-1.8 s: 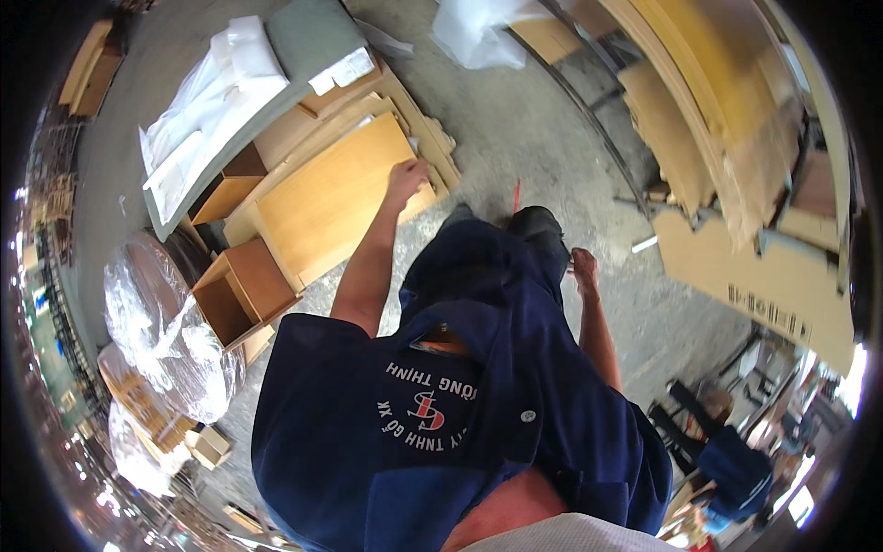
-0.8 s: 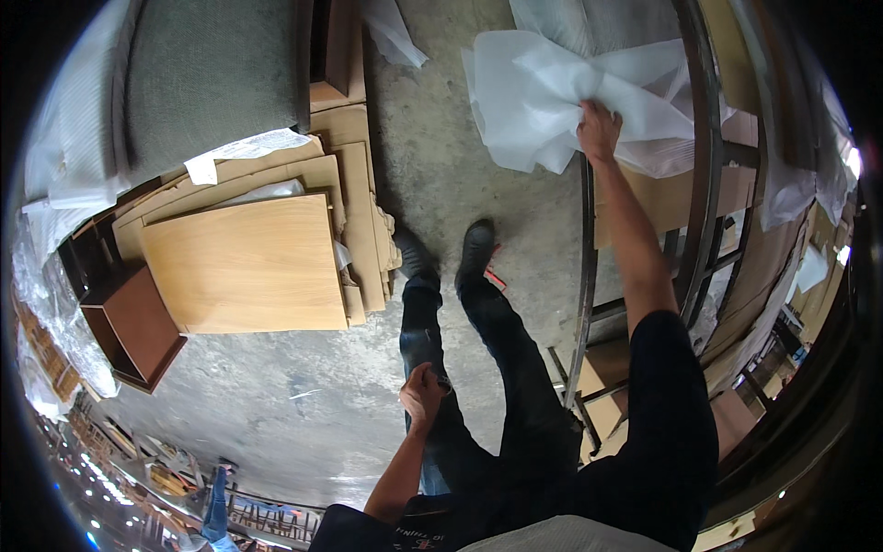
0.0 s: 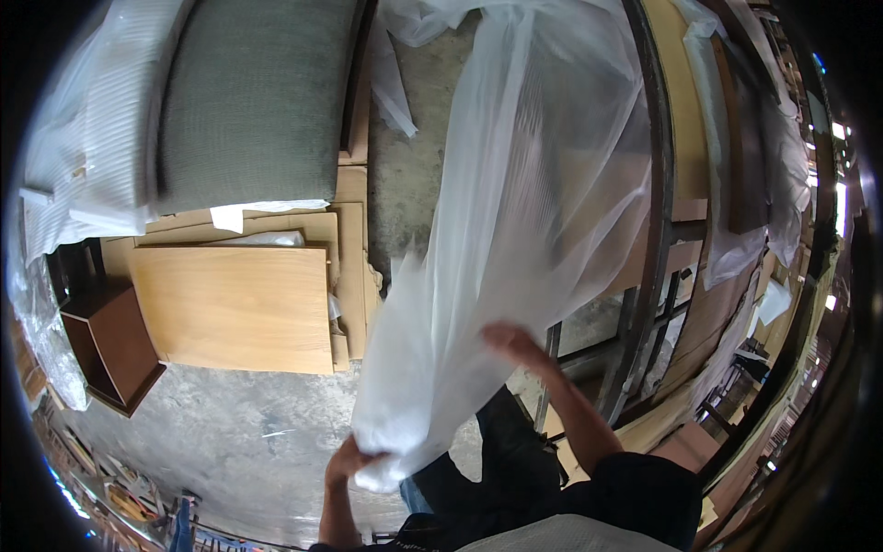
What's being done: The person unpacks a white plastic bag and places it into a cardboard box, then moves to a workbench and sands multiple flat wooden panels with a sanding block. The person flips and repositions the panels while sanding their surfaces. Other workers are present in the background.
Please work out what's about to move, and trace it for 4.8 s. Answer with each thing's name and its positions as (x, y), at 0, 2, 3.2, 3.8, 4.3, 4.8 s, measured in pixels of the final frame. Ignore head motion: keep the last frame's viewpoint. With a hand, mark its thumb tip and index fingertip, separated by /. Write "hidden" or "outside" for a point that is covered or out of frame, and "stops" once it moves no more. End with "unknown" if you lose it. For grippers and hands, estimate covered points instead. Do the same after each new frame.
white plastic foam wrapping bag: (497, 235) (382, 387) (451, 549) outside outside outside
left hand: (393, 463)/(386, 428) (226, 504)/(215, 498) outside/(439, 535) outside (549, 540)/(556, 533) (610, 536)/(615, 530)
right hand: (481, 344)/(473, 332) (574, 420)/(564, 404) outside outside outside outside

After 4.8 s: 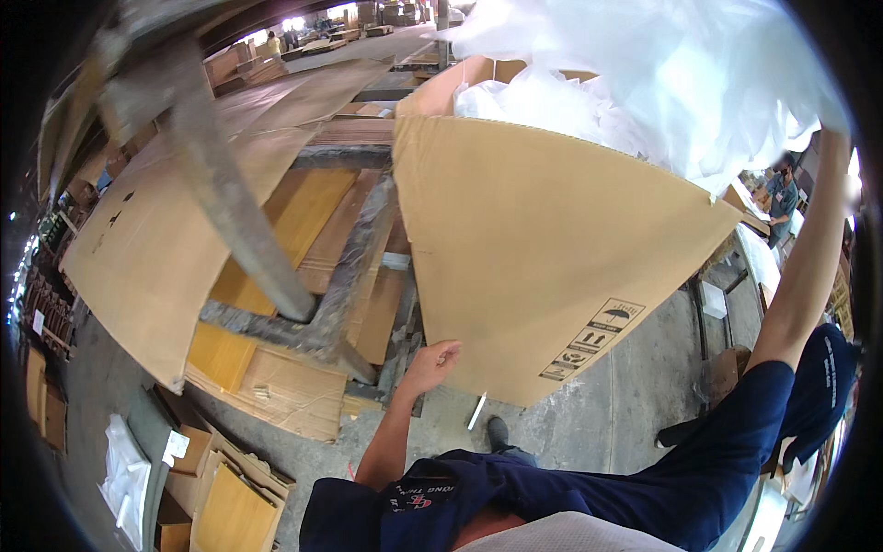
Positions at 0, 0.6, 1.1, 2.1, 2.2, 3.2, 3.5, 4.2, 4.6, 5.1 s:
white plastic foam wrapping bag: (676, 72) (641, 115) (653, 131) (603, 103) (600, 100) (574, 125) (612, 132) hidden hidden hidden
left hand: (456, 358)/(458, 346) (463, 404)/(460, 398) (471, 386)/(468, 382) (471, 427)/(467, 427) (471, 427)/(468, 427) (449, 480)/(450, 479) (451, 490)/(452, 489) (438, 511)/(442, 509) outside outside
right hand: (693, 108)/(688, 97) (634, 168)/(624, 161) (682, 96)/(673, 84) (655, 171)/(644, 157) (652, 176)/(641, 162) (597, 177)/(571, 149) (594, 176)/(572, 157) (575, 187)/(548, 144) (487, 447)/(482, 431) (362, 495)/(367, 488)

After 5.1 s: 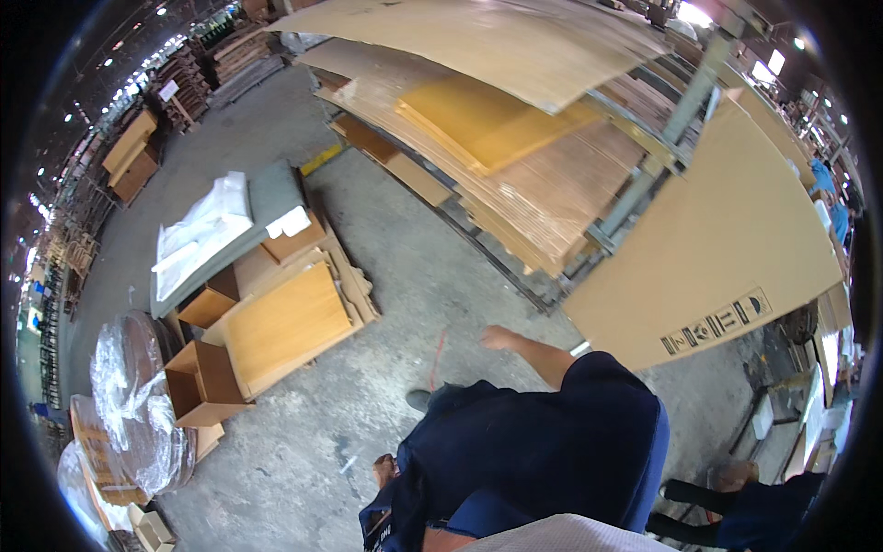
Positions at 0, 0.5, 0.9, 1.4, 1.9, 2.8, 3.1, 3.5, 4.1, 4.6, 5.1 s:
left hand: (387, 453)/(391, 455) (360, 438)/(364, 442) (347, 461)/(353, 464) (342, 445)/(346, 445) (352, 468)/(354, 468) (354, 466)/(356, 465) (354, 469)/(357, 468) (350, 477)/(353, 476) (348, 522)/(352, 519) outside outside
right hand: (477, 346)/(481, 343) (369, 365)/(371, 363) (466, 386)/(466, 390) (421, 376)/(425, 379) (410, 383)/(413, 386) (421, 390)/(424, 395) (415, 393)/(421, 396) (412, 410)/(414, 409) (400, 434)/(395, 428) (317, 445)/(317, 445) (245, 521)/(249, 521)

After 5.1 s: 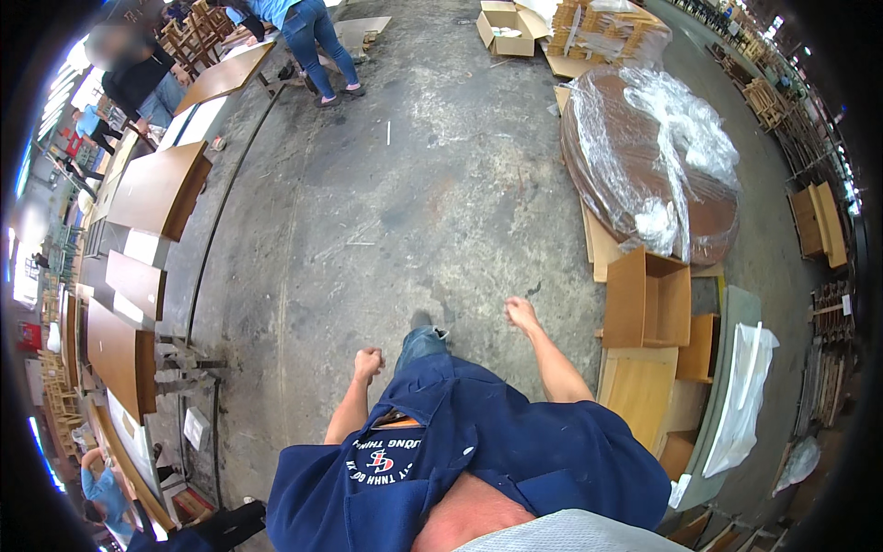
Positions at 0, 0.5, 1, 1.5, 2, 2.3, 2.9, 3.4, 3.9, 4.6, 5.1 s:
left hand: (378, 352)/(383, 353) (380, 244)/(382, 251) (419, 125)/(421, 130) (423, 100)/(423, 105) (425, 22)/(427, 25) (410, 29)/(411, 33) outside outside outside outside outside
right hand: (509, 307)/(505, 306) (528, 260)/(525, 266) (530, 168)/(527, 173) (533, 77)/(531, 80) (503, 59)/(504, 64) (495, 30)/(495, 34) outside outside outside outside outside

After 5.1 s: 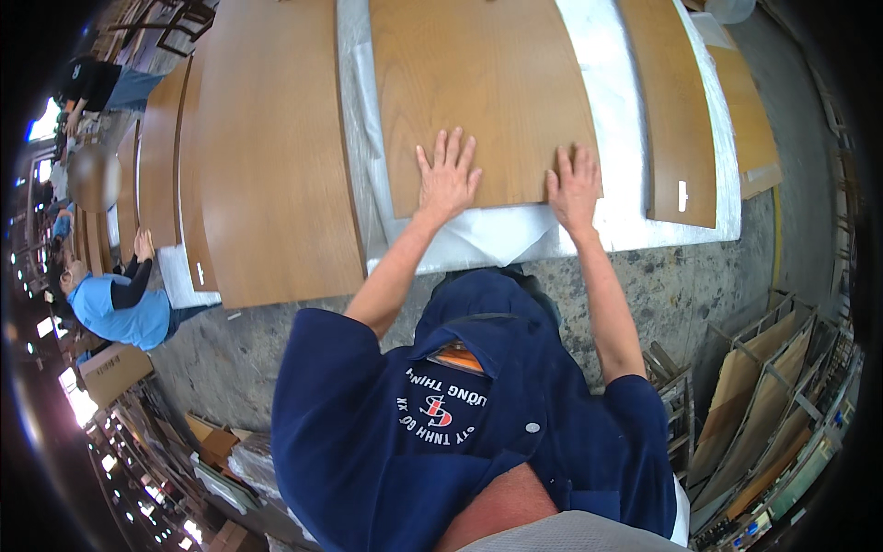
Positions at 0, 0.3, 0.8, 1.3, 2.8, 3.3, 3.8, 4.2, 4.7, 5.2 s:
tan sanding pad: outside outside outside outside outside outside (522, 13) (565, 137) (416, 101) (489, 176)
left hand: (472, 167)/(462, 136) (438, 107)/(429, 81) (534, 202)/(544, 168) (431, 145)/(413, 120) (536, 89)/(533, 63) (515, 22)/outside (531, 59)/(535, 35) (556, 210)/(575, 177) (459, 130)/(442, 102) (495, 215)/(498, 192)
right hand: (559, 174)/(569, 149) (554, 169)/(569, 141) (561, 151)/(577, 126) (556, 191)/(575, 165) (564, 241)/(582, 219) (583, 227)/(601, 208) (583, 230)/(602, 208) (585, 227)/(603, 205) (589, 220)/(605, 202) (581, 171)/(592, 148)

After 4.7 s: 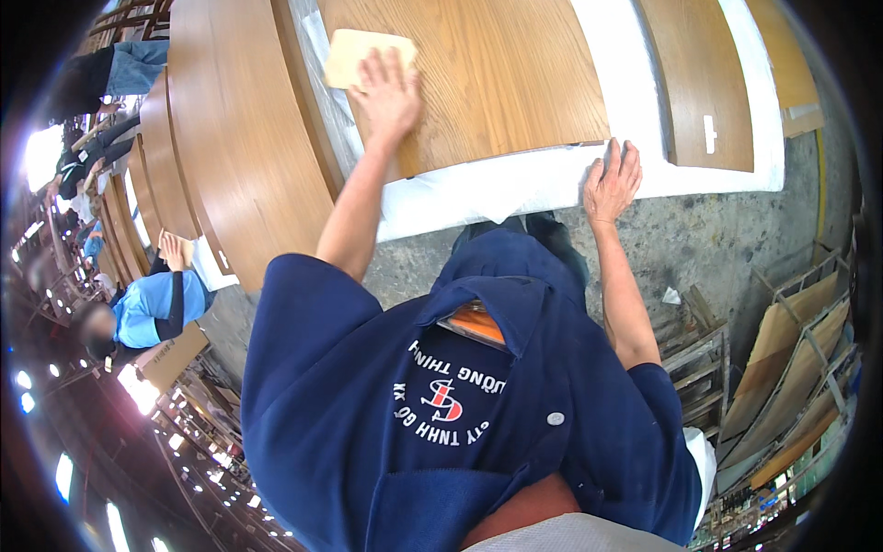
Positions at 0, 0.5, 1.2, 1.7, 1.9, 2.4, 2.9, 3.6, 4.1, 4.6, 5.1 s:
tan sanding pad: (370, 61) (465, 126) (483, 59) (535, 32) (486, 19) (383, 7) (400, 126) outside (508, 105) (540, 112) (547, 98)
left hand: (431, 78)/(407, 51) (487, 164)/(487, 138) (518, 80)/(513, 40) (569, 63)/(561, 22) outside (414, 23)/outside (428, 139)/(406, 105) (556, 63)/(564, 27) (567, 133)/(552, 87) (565, 142)/(573, 91) (581, 123)/(576, 75)
right hand: (601, 161)/(619, 139) (583, 105)/(593, 77) (635, 118)/(647, 103) (632, 125)/(646, 105) (633, 124)/(647, 105) (635, 126)/(648, 106) (637, 126)/(648, 106) (635, 132)/(648, 112) (640, 101)/(647, 86) (685, 92)/(692, 66) (716, 87)/(724, 65)

